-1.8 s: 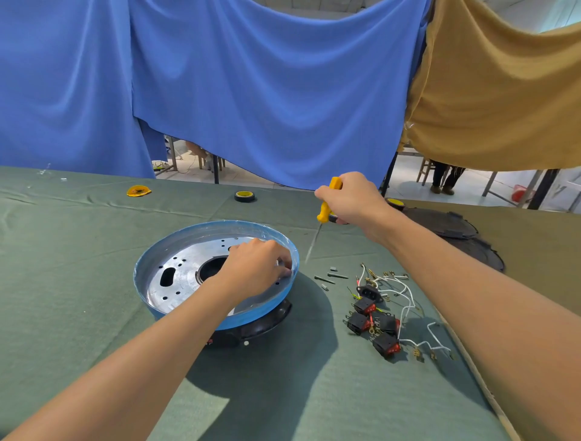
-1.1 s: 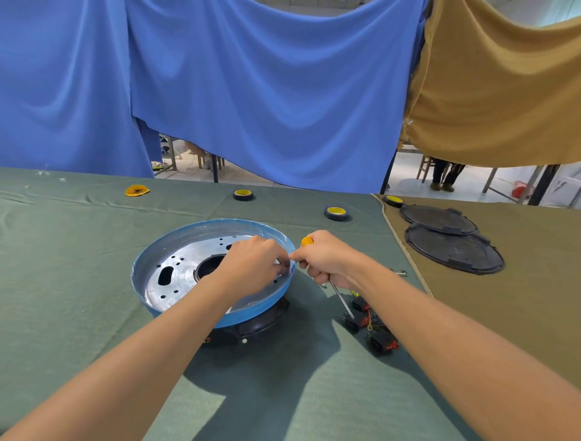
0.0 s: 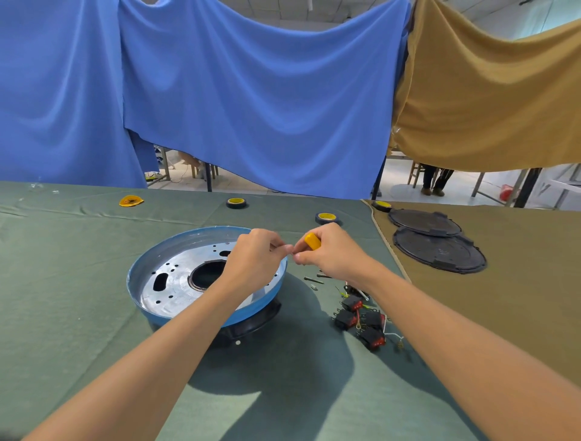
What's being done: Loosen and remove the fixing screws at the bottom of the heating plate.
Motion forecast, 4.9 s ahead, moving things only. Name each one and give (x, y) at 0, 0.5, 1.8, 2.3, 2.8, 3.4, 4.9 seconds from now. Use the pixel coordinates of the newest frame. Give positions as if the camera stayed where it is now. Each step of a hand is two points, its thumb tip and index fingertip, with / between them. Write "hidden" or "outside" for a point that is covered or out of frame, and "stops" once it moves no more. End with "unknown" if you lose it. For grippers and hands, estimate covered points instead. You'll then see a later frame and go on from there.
yellow-handled screwdriver: (316, 244) (307, 276) (276, 232) (270, 230) (269, 225) (319, 242) (312, 246)
blue-rimmed round metal plate: (207, 275) (209, 275) (211, 271) (208, 266) (203, 265) (191, 262) (194, 267)
black plastic base ring with handles: (234, 326) (227, 327) (219, 310) (216, 303) (213, 300) (202, 298) (206, 306)
long metal screw: (292, 252) hidden (304, 293) stops
left hand: (290, 241)/(285, 245) (292, 289)/(261, 288) (256, 325)/(258, 279) (260, 314)/(257, 270) (256, 313)/(252, 271) (240, 307)/(247, 258) (233, 321)/(246, 272)
right hand: (294, 257)/(294, 256) (307, 286)/(309, 282) (258, 204)/(283, 222) (253, 206)/(279, 219) (255, 197)/(277, 215) (296, 210)/(300, 215) (293, 247)/(303, 263)

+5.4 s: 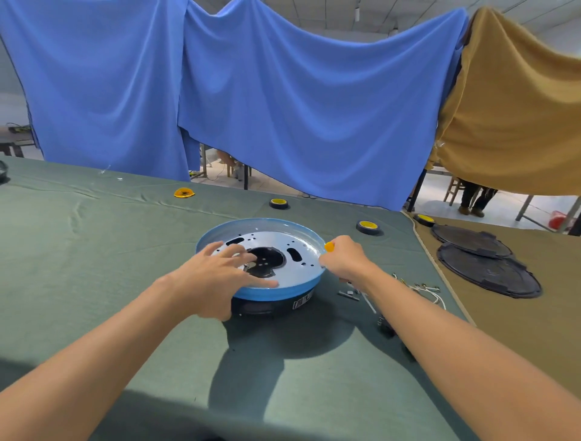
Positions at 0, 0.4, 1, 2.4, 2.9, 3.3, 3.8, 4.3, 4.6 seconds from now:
yellow-handled screwdriver: (332, 249) (336, 256) (325, 241) (325, 229) (328, 229) (323, 232) (325, 231) (326, 234) (330, 234)
black plastic base ring with handles: (265, 304) (258, 300) (260, 307) (251, 304) stops
left hand: (234, 308)/(284, 274) (325, 306)/(302, 278) (290, 298)/(298, 285) (311, 292)/(320, 270) stops
right hand: (327, 260)/(330, 258) (325, 266)/(327, 270) (325, 250)/(325, 250) (316, 199)/(335, 220) (320, 201)/(339, 220) (314, 222)/(319, 225) (316, 222)/(321, 221) (316, 226)/(325, 225) (310, 216)/(342, 232)

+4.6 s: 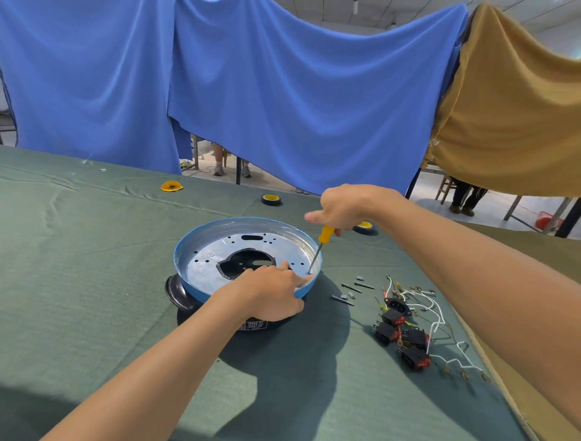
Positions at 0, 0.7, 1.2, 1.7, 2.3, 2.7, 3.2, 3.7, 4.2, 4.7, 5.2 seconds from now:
right hand: (304, 216)/(338, 233) (309, 230)/(318, 230) (308, 235)/(314, 229) (297, 220)/(329, 229) (309, 224)/(320, 225) (301, 217)/(330, 220) (312, 222)/(321, 223) (303, 218)/(326, 223) (300, 214)/(331, 219) (313, 219)/(320, 221) (306, 215)/(338, 224)

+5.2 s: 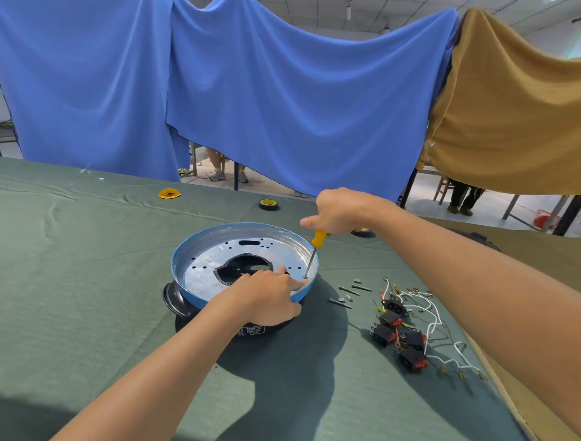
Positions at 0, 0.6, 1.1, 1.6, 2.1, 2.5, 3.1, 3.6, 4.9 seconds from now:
black plastic base ring with handles: (237, 312) (237, 312) (237, 312) (237, 312) (237, 313) (237, 313) (238, 312) (238, 315) (246, 325)
left hand: (299, 301)/(309, 279) (299, 300)/(309, 279) (300, 301)/(308, 280) (300, 301)/(308, 280) (300, 301)/(309, 279) (299, 301)/(308, 281) (300, 302)/(307, 280) (320, 290)/(309, 282) (306, 276)/(308, 275)
right hand: (301, 219)/(333, 227) (297, 226)/(328, 228) (309, 225)/(320, 227) (305, 224)/(323, 228) (296, 217)/(323, 223) (294, 211)/(329, 221) (298, 213)/(327, 221) (311, 222)/(318, 218) (300, 223)/(309, 219)

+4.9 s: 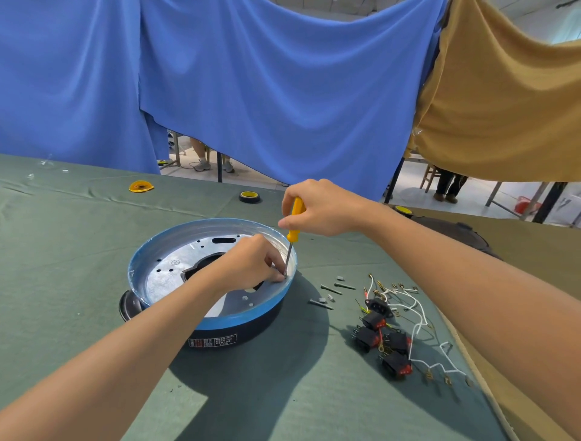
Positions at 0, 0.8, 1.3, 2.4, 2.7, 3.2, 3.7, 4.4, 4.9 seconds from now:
yellow-handled screwdriver: (293, 233) (326, 226) (316, 275) (321, 280) (334, 251) (327, 271) (327, 251) (328, 238) (317, 242)
blue-rimmed round metal plate: (212, 272) (212, 272) (212, 272) (212, 272) (212, 272) (215, 270) (216, 267) (214, 260) (193, 253)
black plastic base ring with handles: (218, 334) (218, 334) (218, 334) (218, 334) (218, 334) (215, 329) (208, 319) (212, 308) (213, 303)
long metal screw: (285, 275) hidden hidden (288, 266) (298, 240) (306, 268) (314, 293) stops
left hand: (284, 276)/(287, 276) (287, 269)/(283, 270) (281, 267)/(285, 271) (286, 247)/(282, 250) (295, 225)/(291, 228) (307, 306)/(270, 267) (261, 318)/(273, 276) (259, 303)/(271, 261) (261, 308)/(242, 264)
right hand: (275, 220)/(285, 216) (317, 193)/(332, 204) (296, 261)/(304, 254) (292, 256)/(308, 257) (299, 240)/(305, 252) (326, 283)/(328, 280) (309, 246)/(332, 268) (312, 236)/(311, 252) (301, 244)/(304, 257)

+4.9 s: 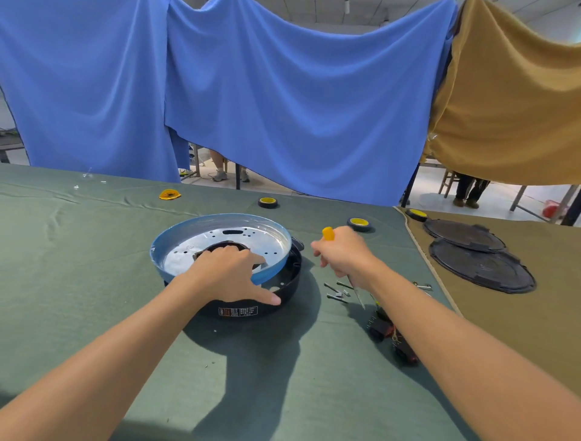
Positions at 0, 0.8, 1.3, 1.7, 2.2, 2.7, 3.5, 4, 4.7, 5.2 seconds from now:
yellow-handled screwdriver: (332, 240) (307, 225) (306, 216) (297, 220) (330, 177) (309, 256) (339, 285) (361, 323) (362, 315) (362, 315)
blue-rimmed round metal plate: (221, 250) (216, 242) (224, 250) (221, 245) (221, 244) (215, 242) (224, 250) (223, 252) (289, 189) (345, 230)
black plastic base ring with handles: (239, 296) (235, 272) (232, 282) (231, 276) (229, 276) (223, 274) (229, 284) (228, 284) (226, 271) (230, 267)
left hand: (282, 298)/(264, 261) (277, 270)/(255, 271) (277, 291)/(264, 283) (276, 281)/(260, 279) (273, 283)/(260, 280) (265, 282)/(251, 281) (279, 288)/(266, 282) (280, 279)/(285, 269) (290, 249)/(299, 249) (305, 266)/(291, 255)
right hand: (317, 242)/(320, 254) (297, 230)/(298, 240) (302, 192)/(320, 212) (282, 199)/(307, 216) (326, 160)/(337, 174) (291, 278)/(302, 268) (333, 299)/(334, 300) (360, 291)/(363, 285) (333, 232)/(332, 241) (380, 245)/(378, 243)

